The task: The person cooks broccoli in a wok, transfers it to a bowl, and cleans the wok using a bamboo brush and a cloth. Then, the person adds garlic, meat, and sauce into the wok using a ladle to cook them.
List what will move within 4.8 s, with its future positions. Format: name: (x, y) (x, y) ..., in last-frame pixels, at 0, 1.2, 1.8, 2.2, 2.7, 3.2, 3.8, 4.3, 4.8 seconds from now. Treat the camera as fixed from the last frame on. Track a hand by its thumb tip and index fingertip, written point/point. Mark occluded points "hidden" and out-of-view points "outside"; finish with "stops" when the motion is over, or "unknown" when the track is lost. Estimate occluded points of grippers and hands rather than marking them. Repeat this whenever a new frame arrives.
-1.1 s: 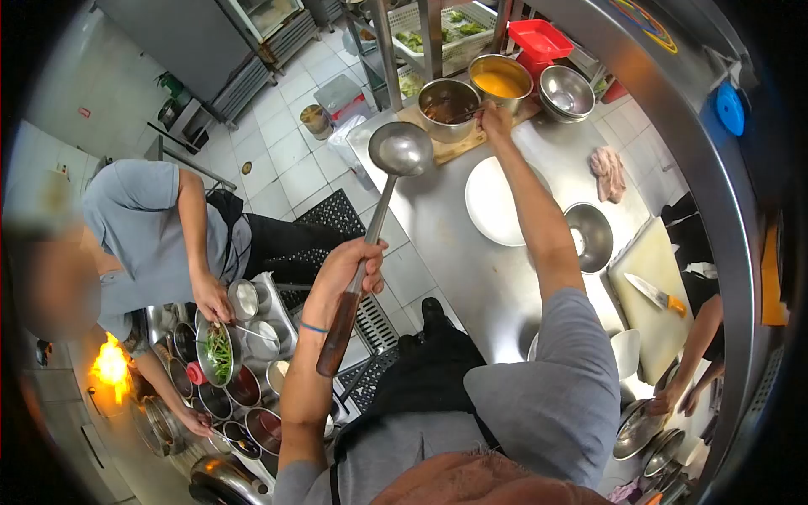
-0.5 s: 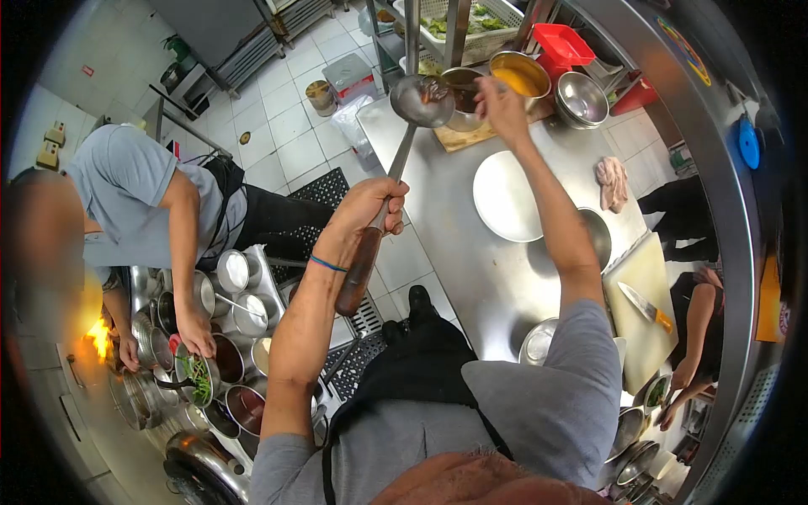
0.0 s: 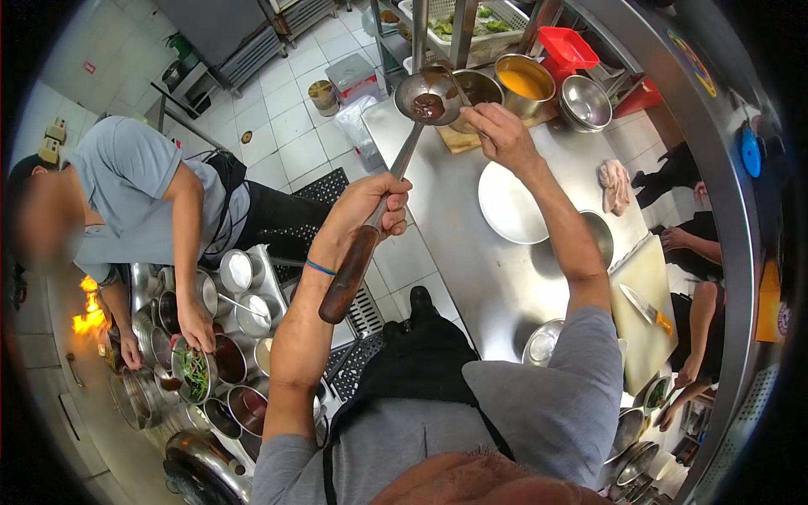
large steel ladle with wooden handle: (399, 167) (418, 133) (424, 136) (432, 138) (421, 137) (412, 139) (435, 140) (426, 135) (425, 130)
small metal sauce ladle: (458, 90) (488, 109) (480, 70) (472, 86) (483, 106) (487, 90) (473, 83) (506, 74) (488, 104)
left hand: (405, 183)/(402, 189) (421, 151)/(422, 156) (432, 148)/(426, 154) (438, 154)/(428, 159) (427, 154)/(428, 158) (421, 157)/(416, 163) (439, 159)/(432, 164) (430, 153)/(424, 157) (429, 150)/(425, 152)
right hand: (480, 128)/(466, 110) (507, 102)/(498, 107) (497, 76)/(495, 76) (484, 95)/(481, 85) (493, 94)/(492, 97) (522, 87)/(514, 88) (490, 94)/(488, 84) (531, 83)/(524, 86) (504, 99)/(496, 109)

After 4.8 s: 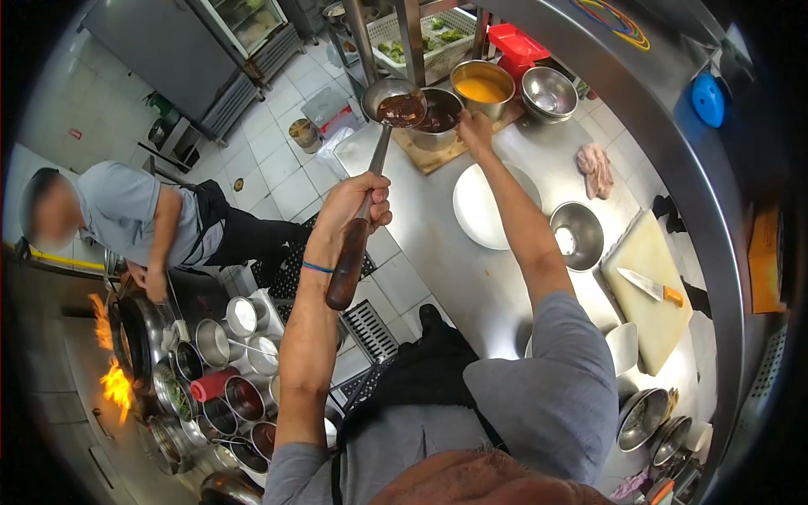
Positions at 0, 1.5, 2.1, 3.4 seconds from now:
large steel ladle with wooden handle: (377, 162) (395, 157) (338, 197) outside
small metal sauce ladle: (449, 117) (455, 83) hidden hidden
left hand: (384, 180)/(381, 183) (397, 169)/(396, 174) (347, 208)/(349, 214) outside
right hand: (463, 110)/(459, 121) (502, 88)/(492, 87) (465, 115)/(476, 114) outside

